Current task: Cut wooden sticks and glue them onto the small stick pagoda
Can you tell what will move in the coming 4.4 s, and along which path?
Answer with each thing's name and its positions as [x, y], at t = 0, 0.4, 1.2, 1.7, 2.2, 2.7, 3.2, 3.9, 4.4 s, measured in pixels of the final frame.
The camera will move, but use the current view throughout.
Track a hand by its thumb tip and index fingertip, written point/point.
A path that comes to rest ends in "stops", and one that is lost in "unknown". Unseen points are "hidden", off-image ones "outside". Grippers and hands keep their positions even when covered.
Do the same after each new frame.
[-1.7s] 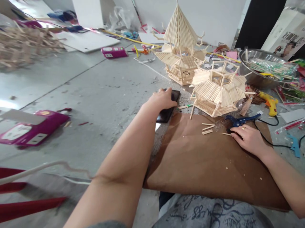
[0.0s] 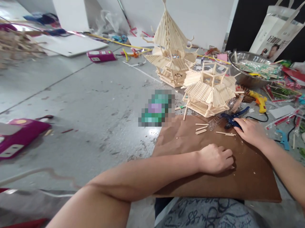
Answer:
short wooden stick: [201, 132] [201, 132] [201, 132] [201, 132] hidden hidden hidden [207, 128] [206, 131]
left hand: [234, 168]/[227, 162] [196, 125]/[200, 123] [198, 123]/[201, 124] [196, 123]/[196, 127] [202, 130]/[199, 130] [198, 131]/[198, 133] [198, 132]/[199, 134] [205, 127]/[207, 131] [203, 129]/[204, 132]
right hand: [237, 127]/[235, 120] [234, 123]/[234, 116] [220, 112]/[221, 111] [218, 120]/[216, 119] [212, 127]/[212, 127] [212, 128]/[211, 127] [213, 126]/[212, 125] [215, 124]/[214, 123] [211, 128]/[209, 125]

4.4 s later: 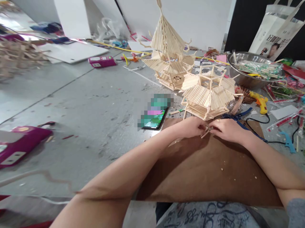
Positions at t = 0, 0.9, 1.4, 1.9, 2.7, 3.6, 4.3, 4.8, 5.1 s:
yellow hot glue gun: [260, 101] [260, 101] [260, 100] [267, 93] [279, 58] [247, 79] [268, 78] [255, 84] [254, 84]
short wooden stick: [207, 128] [214, 128] [214, 126] [205, 72] [194, 61] [189, 73] [209, 70] [212, 73] [214, 73]
left hand: [202, 132]/[204, 136] [214, 133]/[213, 132] [215, 124]/[212, 127] [204, 70]/[205, 70] [193, 58]/[193, 61] [185, 69]/[184, 71] [205, 66]/[203, 70] [203, 66]/[205, 68] [204, 67]/[206, 69]
right hand: [211, 131]/[209, 128] [216, 124]/[215, 125] [259, 102]/[262, 105] [268, 98]/[268, 98] [265, 77]/[265, 73] [241, 85]/[239, 84] [255, 89]/[250, 89] [241, 93]/[241, 100] [241, 92]/[242, 101]

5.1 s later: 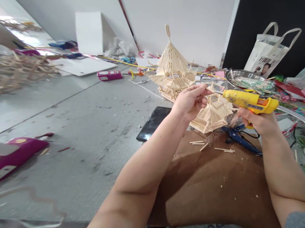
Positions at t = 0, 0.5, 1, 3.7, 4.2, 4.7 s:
yellow hot glue gun: [250, 102] [249, 103] [250, 102] [260, 98] [272, 93] [269, 94]
right hand: [238, 109]/[239, 117] [237, 110]/[241, 116] [237, 109]/[241, 115] [247, 104]/[248, 110] [259, 99]/[260, 103] [257, 100]/[257, 103]

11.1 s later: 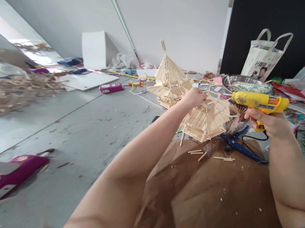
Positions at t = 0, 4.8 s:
yellow hot glue gun: [259, 103] [246, 101]
right hand: [247, 110]/[249, 114] [238, 109]/[241, 112]

